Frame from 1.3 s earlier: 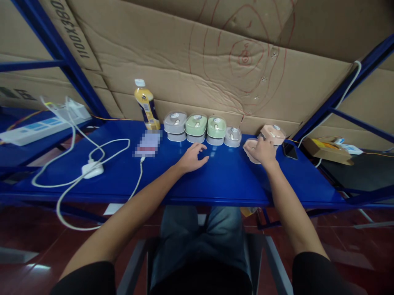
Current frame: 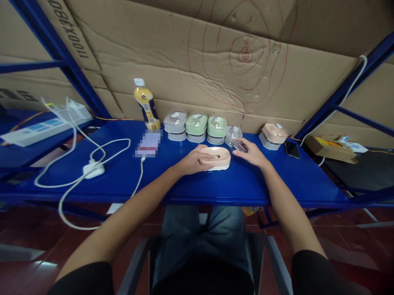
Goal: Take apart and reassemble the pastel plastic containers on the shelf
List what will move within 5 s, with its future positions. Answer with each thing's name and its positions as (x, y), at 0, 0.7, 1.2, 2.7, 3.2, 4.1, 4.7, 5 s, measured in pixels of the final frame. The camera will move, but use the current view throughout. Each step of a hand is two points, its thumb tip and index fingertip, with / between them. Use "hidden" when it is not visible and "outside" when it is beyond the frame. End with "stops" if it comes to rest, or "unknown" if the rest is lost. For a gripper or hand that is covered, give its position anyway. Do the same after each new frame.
pink container body: (216, 157) (215, 158) (211, 160) (252, 148) (251, 139) stops
clear container lid: (237, 145) (218, 149) (215, 155) (255, 145) (251, 134) stops
pink container body: (274, 135) (274, 135) (274, 135) (274, 135) (271, 132) (219, 154) (215, 159) (217, 156)
clear container lid: (276, 129) (276, 129) (276, 129) (276, 129) (273, 128) (220, 149) (225, 145) (235, 141)
left hand: (212, 166)/(215, 160) (212, 168)/(210, 142) (214, 172)/(209, 142) (212, 165)/(211, 149) (212, 165)/(211, 152) (212, 164)/(208, 140) (214, 170)/(214, 147) (213, 164)/(216, 158)
right hand: (232, 152)/(233, 141) (220, 163)/(221, 141) (210, 173)/(209, 146) (247, 150)/(263, 146) (266, 132)/(277, 129) (225, 159)/(226, 142) (223, 153)/(225, 140) (233, 145)/(234, 138)

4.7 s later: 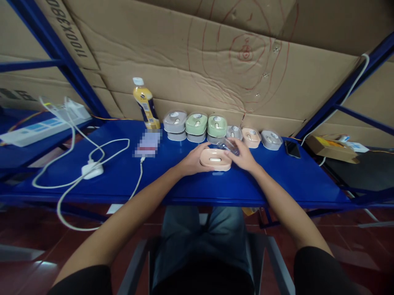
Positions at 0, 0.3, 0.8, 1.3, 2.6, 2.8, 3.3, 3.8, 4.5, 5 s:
pink container body: (215, 160) (217, 156) (214, 149) (217, 161) (238, 128) stops
clear container lid: (225, 145) (236, 141) (237, 142) (218, 155) (240, 122) stops
grey container body: (272, 143) (272, 143) (272, 143) (272, 143) (272, 143) (272, 143) (268, 138) (260, 122) (216, 161) (216, 151)
clear container lid: (272, 137) (272, 137) (272, 137) (272, 137) (272, 137) (272, 137) (268, 134) (263, 118) (219, 157) (239, 145)
left hand: (215, 170)/(214, 147) (214, 164)/(216, 158) (209, 156)/(210, 148) (216, 173)/(213, 143) (213, 161)/(210, 145) (213, 162)/(210, 145) (214, 162)/(211, 147) (214, 158)/(209, 143) (216, 173)/(213, 145) (211, 159)/(211, 154)
right hand: (223, 153)/(225, 141) (234, 146)/(235, 138) (232, 149)/(233, 140) (214, 169)/(213, 149) (234, 127)/(247, 123) (234, 122)/(245, 123) (264, 139)/(274, 134) (264, 129)/(269, 117) (215, 170)/(215, 147) (236, 152)/(236, 145)

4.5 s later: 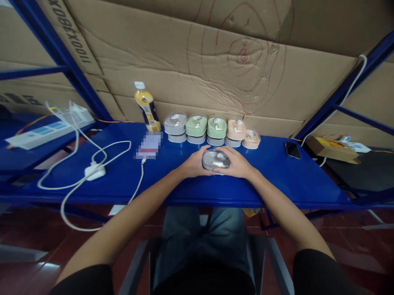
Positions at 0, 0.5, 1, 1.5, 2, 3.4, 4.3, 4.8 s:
grey container body: (215, 162) (214, 153) (211, 152) (216, 162) (216, 163) (253, 134) stops
clear container lid: (217, 158) (237, 146) (239, 146) (218, 156) (217, 158) (254, 128) stops
left hand: (215, 174)/(213, 146) (211, 160)/(210, 155) (210, 161)/(208, 144) (215, 173)/(211, 145) (215, 174)/(212, 148) (212, 163)/(210, 148) stops
right hand: (214, 171)/(214, 149) (235, 154)/(235, 146) (233, 155)/(233, 141) (214, 170)/(213, 149) (215, 171)/(214, 150) (265, 127)/(264, 129) (245, 137)/(261, 125) (244, 139)/(257, 126)

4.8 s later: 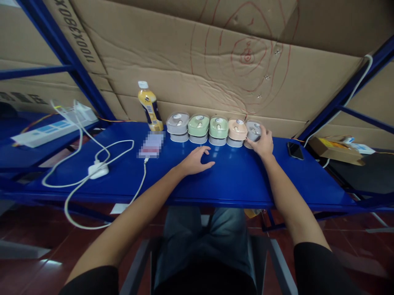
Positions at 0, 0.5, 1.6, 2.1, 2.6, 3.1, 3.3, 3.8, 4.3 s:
grey container body: (254, 134) (269, 125) (216, 163) (218, 157) (206, 150) (217, 162) stops
clear container lid: (255, 129) (271, 121) (218, 158) (239, 145) (239, 148) (222, 155) (221, 156) (221, 158) (219, 160)
cream container base: hidden hidden hidden (217, 167) (217, 167) (217, 167) (225, 173) (224, 174) hidden
left hand: (214, 163)/(211, 150) (214, 162)/(211, 150) (218, 176)/(215, 145) (216, 167)/(216, 161) (207, 157)/(205, 145) (217, 173)/(214, 146) (217, 175)/(216, 145) stops
right hand: (246, 139)/(259, 126) (261, 129)/(276, 121) (214, 173)/(212, 151) (236, 151)/(236, 141) (237, 157)/(237, 145) (220, 168)/(218, 148) (217, 170)/(215, 150) stops

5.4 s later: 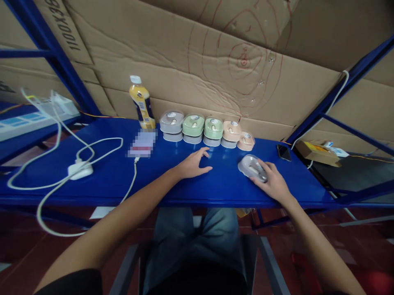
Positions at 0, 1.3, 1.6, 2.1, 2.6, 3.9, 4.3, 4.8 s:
pink container body: (246, 143) (251, 157) (239, 162) (216, 163) (213, 151) (217, 164) stops
clear container lid: (246, 138) (253, 154) (241, 158) (230, 149) (234, 147) (221, 158) (217, 160) (217, 162)
grey container body: (252, 170) (262, 144) stops
clear container lid: (254, 166) (262, 139) stops
left hand: (212, 168)/(211, 150) (212, 168)/(211, 156) (213, 177)/(211, 149) (211, 172)/(212, 155) (205, 157)/(205, 154) (209, 175)/(210, 148) (210, 178)/(210, 144) (211, 179)/(212, 146)
right hand: (251, 177)/(256, 160) (247, 161)/(255, 152) (233, 165)/(239, 152) (223, 156)/(226, 144) (229, 153)/(232, 146) (222, 170)/(220, 148) (214, 174)/(210, 153) (212, 177)/(209, 154)

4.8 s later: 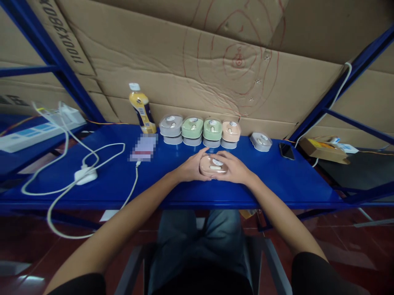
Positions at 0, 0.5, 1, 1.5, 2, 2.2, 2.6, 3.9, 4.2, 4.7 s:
pink container body: (213, 168) (227, 170) (245, 147) (242, 143) (246, 141) stops
clear container lid: (215, 164) (233, 166) (247, 143) (246, 139) stops
pink container body: (231, 133) (231, 133) (231, 133) (231, 133) (229, 131) (234, 130) (217, 150) (207, 158) (195, 151) (192, 150)
clear container lid: (231, 127) (231, 127) (231, 127) (231, 127) (230, 127) (236, 125) (220, 145) (232, 152) (231, 155) (230, 155)
left hand: (211, 180)/(211, 147) (211, 174)/(212, 152) (211, 171)/(212, 159) (211, 172)/(212, 160) (211, 171)/(212, 157) (211, 171)/(212, 158) (202, 151)/(201, 141) (205, 165)/(206, 161) (194, 157)/(193, 155) (191, 157)/(189, 151)
right hand: (212, 179)/(208, 156) (233, 181)/(235, 161) (249, 154)/(254, 147) (242, 145)/(244, 142) (225, 137)/(238, 127) (232, 133)/(243, 125) (228, 157)/(222, 139) (229, 164)/(230, 147) (229, 166)/(231, 152) (228, 166)/(233, 153)

